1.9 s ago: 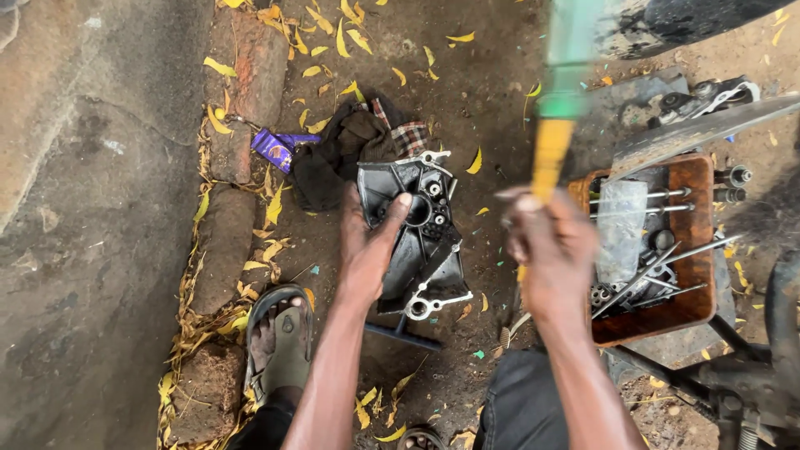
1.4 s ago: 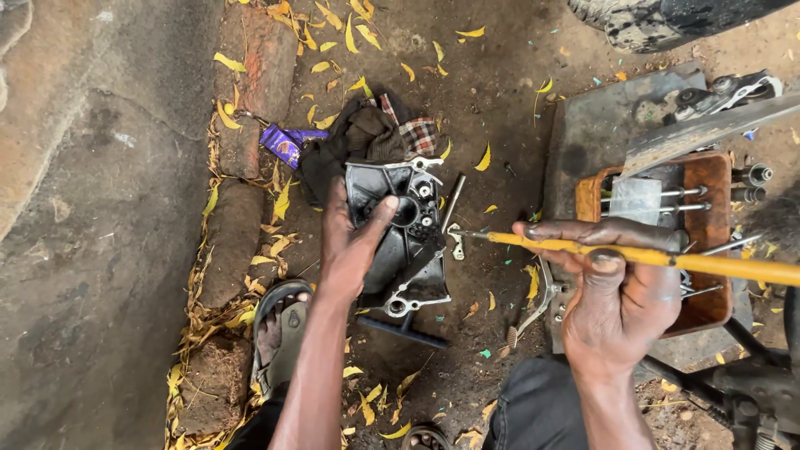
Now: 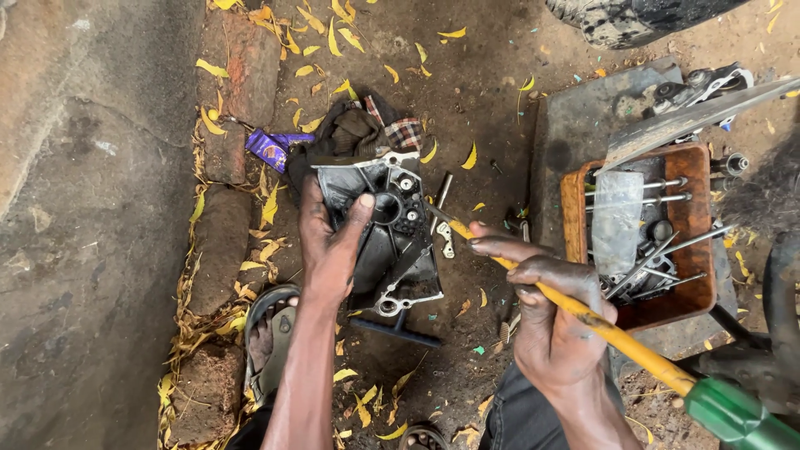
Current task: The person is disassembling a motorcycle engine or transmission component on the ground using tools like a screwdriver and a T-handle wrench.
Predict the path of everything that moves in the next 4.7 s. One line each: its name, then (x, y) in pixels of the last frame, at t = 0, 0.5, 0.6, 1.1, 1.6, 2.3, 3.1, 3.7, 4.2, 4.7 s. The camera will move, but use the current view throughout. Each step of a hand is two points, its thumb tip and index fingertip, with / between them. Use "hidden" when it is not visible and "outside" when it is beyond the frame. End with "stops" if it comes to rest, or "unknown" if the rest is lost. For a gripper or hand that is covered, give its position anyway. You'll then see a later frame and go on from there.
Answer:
green-handled screwdriver with yellow shaft: (600, 326) (623, 222) (595, 291) (555, 164) (536, 90) (488, 49) (607, 256) (571, 328) (512, 360) (526, 121)
black metal engine cover: (381, 233) (366, 238) (370, 238) (370, 251) (363, 251) (362, 254) (358, 260) (366, 257) (359, 253) (351, 255)
small black engine part: (411, 216) (397, 223) (400, 223) (397, 235) (383, 232) (383, 235) (380, 239) (387, 236) (385, 232) (368, 233)
left hand: (370, 198)/(352, 170) (359, 206)/(336, 171) (362, 207)/(340, 177) (356, 217)/(321, 186) (336, 218)/(309, 186) (333, 227)/(305, 199) (328, 235)/(304, 210) (332, 235)/(314, 218) (331, 233)/(311, 220) (316, 236)/(297, 227)
right hand: (535, 288)/(525, 272) (560, 219)/(550, 217) (514, 248)/(510, 244) (489, 186)/(484, 180) (478, 128)/(472, 125) (456, 95)/(454, 80) (504, 240)/(525, 241) (472, 291)/(504, 287) (453, 306)/(459, 326) (445, 163)/(459, 160)

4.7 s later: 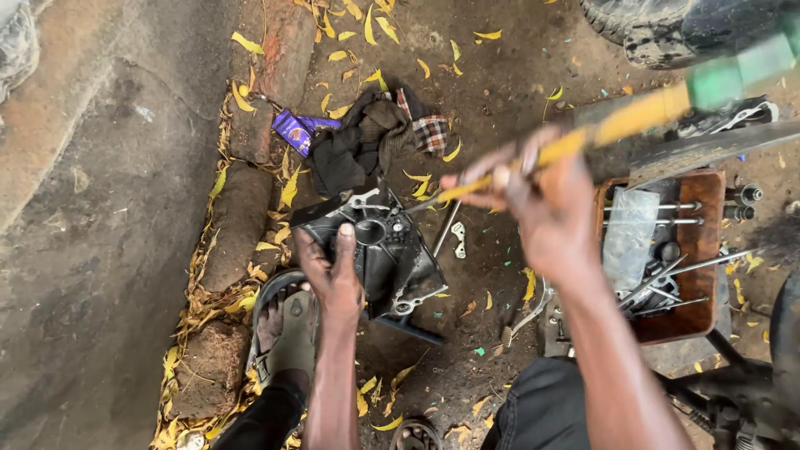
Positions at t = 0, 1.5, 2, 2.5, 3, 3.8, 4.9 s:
green-handled screwdriver with yellow shaft: (590, 135) (600, 114) (549, 241) (557, 192) (556, 114) (612, 103) (588, 113)
black metal engine cover: (379, 250) (373, 251) (373, 246) (369, 243) (375, 243) (392, 239) (414, 254)
small black engine part: (398, 230) (393, 234) (395, 223) (390, 222) (398, 223) (416, 223) (438, 242)
left hand: (347, 228)/(329, 217) (339, 229)/(318, 210) (348, 225)/(325, 212) (344, 225)/(306, 210) (345, 220)/(321, 203) (365, 210)/(345, 188) (392, 216)/(379, 204)
right hand: (500, 168)/(517, 166) (521, 148)/(518, 142) (457, 217)/(455, 216) (465, 197)/(473, 191) (477, 158)/(491, 149) (534, 136)/(545, 144) (518, 146)/(528, 142)

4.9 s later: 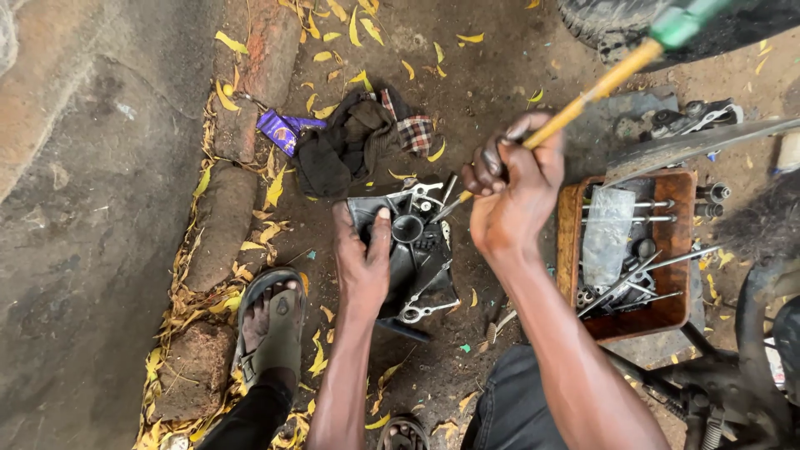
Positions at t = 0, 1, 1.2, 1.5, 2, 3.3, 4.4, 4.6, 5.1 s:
green-handled screwdriver with yellow shaft: (575, 108) (447, 185) (438, 185) (440, 190) (461, 201) (481, 163) (505, 163) (495, 188) (489, 214)
black metal engine cover: (405, 251) (388, 244) (390, 242) (391, 247) (397, 251) (389, 240) (382, 259) (391, 253) (406, 259)
small black engine part: (429, 239) (419, 225) (419, 223) (422, 226) (431, 229) (451, 215) (484, 210) (472, 227) (461, 246)
left hand: (382, 213)/(369, 201) (365, 206)/(350, 196) (367, 206)/(333, 189) (370, 205)/(349, 190) (375, 207)/(361, 194) (372, 207)/(345, 192) (377, 233)/(369, 226) (387, 230)/(375, 215) (363, 259)/(372, 232)
right hand: (507, 142)/(516, 138) (423, 233)/(425, 210) (423, 234)/(426, 211) (428, 235)/(426, 214) (438, 238)/(436, 217) (468, 225)/(469, 199) (498, 212)/(497, 201) (484, 230)/(485, 224) (472, 250)/(473, 241)

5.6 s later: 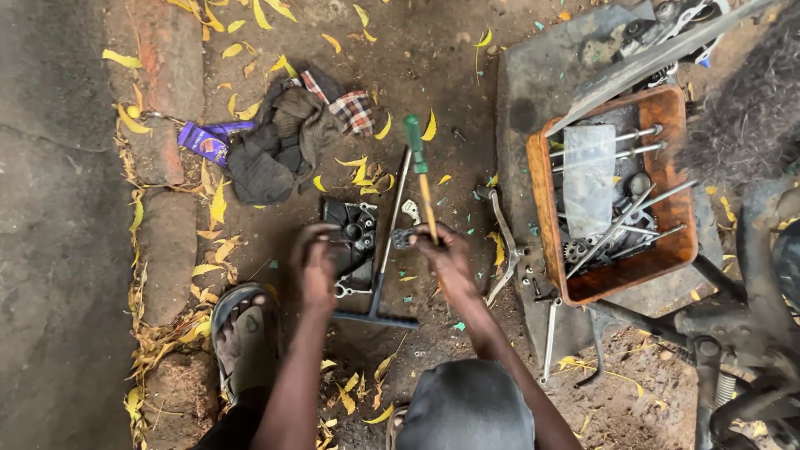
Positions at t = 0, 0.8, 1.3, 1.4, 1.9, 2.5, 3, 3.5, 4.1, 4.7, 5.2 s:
green-handled screwdriver with yellow shaft: (425, 196) (525, 189) outside outside outside outside outside outside outside outside outside
small black engine part: (404, 238) (370, 124) (440, 172) (442, 199) (502, 271) (479, 255) (456, 249) (459, 249) (492, 270) (490, 256) (490, 268)
left hand: (331, 241)/(334, 230) (378, 106)/(394, 101) (456, 170)/(487, 137) (459, 198)/(493, 161) (519, 278)/(548, 224) (492, 252)/(503, 212) (462, 248)/(455, 196) (467, 250)/(467, 210) (490, 258)/(533, 224) (488, 251)/(531, 216) (487, 263)/(526, 236)
right hand: (415, 241)/(413, 231) (457, 252)/(437, 253) (754, 422)/outside (761, 447)/outside outside outside outside (532, 444)/outside outside outside (606, 397)/(631, 407)

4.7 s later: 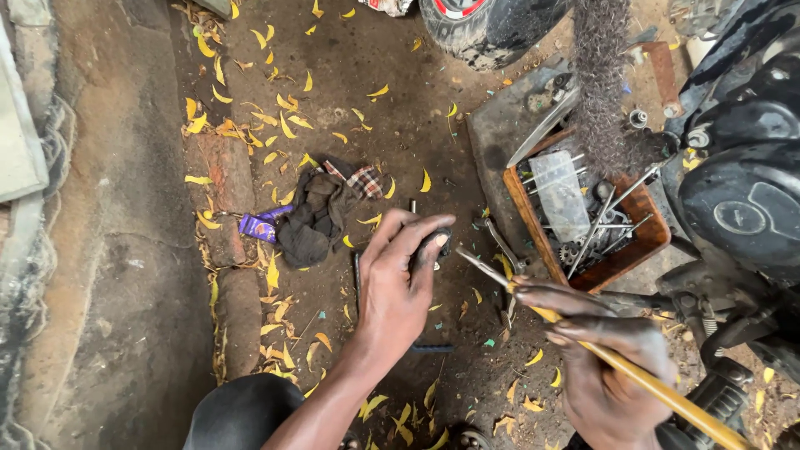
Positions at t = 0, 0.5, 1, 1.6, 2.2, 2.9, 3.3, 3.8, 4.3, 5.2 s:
green-handled screwdriver with yellow shaft: (619, 363) (598, 359) (634, 354) (591, 368) (611, 374) (595, 385) (631, 368) (625, 365) (572, 387) (540, 398)
small black engine part: (434, 246) (437, 254) (419, 244) (430, 251) (423, 245) (420, 245) (422, 245) (428, 245) (418, 242) (417, 247)
left hand: (434, 244)/(447, 217) (438, 253)/(449, 229) (424, 239)/(431, 217) (432, 245)/(442, 225) (425, 238)/(432, 221) (417, 228)/(424, 226) (424, 233)/(433, 224) (434, 241)/(442, 223) (423, 233)/(427, 219) (421, 234)/(425, 220)
right hand: (558, 330)/(575, 327) (520, 309)/(528, 307) (543, 316)/(558, 308) (524, 315)/(539, 314) (520, 311)/(531, 310) (518, 325)/(536, 317) (536, 308)/(551, 301) (548, 314)/(557, 309) (515, 333)/(525, 333) (481, 343)/(490, 339)

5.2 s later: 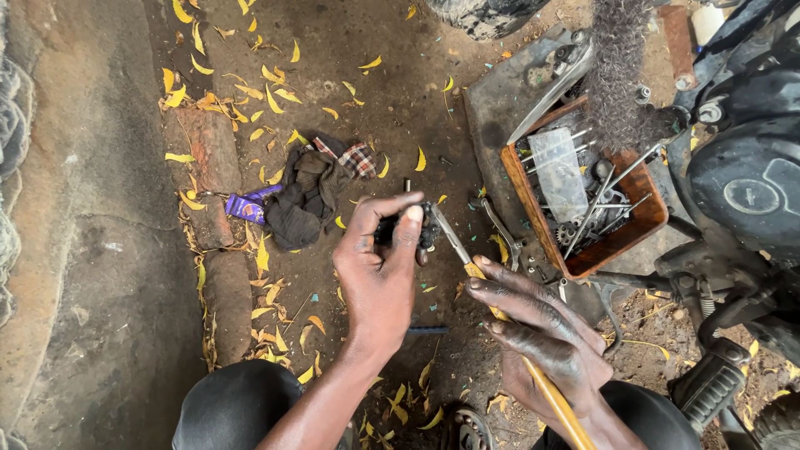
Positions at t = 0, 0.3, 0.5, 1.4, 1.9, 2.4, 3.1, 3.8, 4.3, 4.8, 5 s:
green-handled screwdriver with yellow shaft: (544, 385) (580, 369) (623, 368) (604, 390) (606, 386) (614, 353) (470, 138) (513, 122) (504, 146) (437, 154) (467, 154)
small black engine part: (414, 229) (418, 229) (420, 226) (401, 218) (416, 231) (407, 214) (428, 219) (473, 215) (454, 225) (434, 216) (418, 202)
left hand: (418, 215)/(422, 200) (428, 223)/(422, 199) (427, 224)/(415, 213) (380, 201)/(397, 192) (397, 212)/(411, 211) (397, 198)/(406, 194) (383, 196)/(426, 201) (425, 219)/(433, 211) (424, 210)/(420, 219) (450, 229)/(437, 207) (430, 209)/(419, 195)
right hand: (481, 329)/(491, 325) (524, 324)/(526, 317) (552, 326)/(556, 320) (545, 352)/(562, 347) (537, 338)/(546, 329) (526, 294)/(541, 289) (437, 230)/(448, 195) (487, 217)/(498, 193) (470, 222)/(481, 203) (457, 223)/(461, 202) (492, 228)/(497, 206)

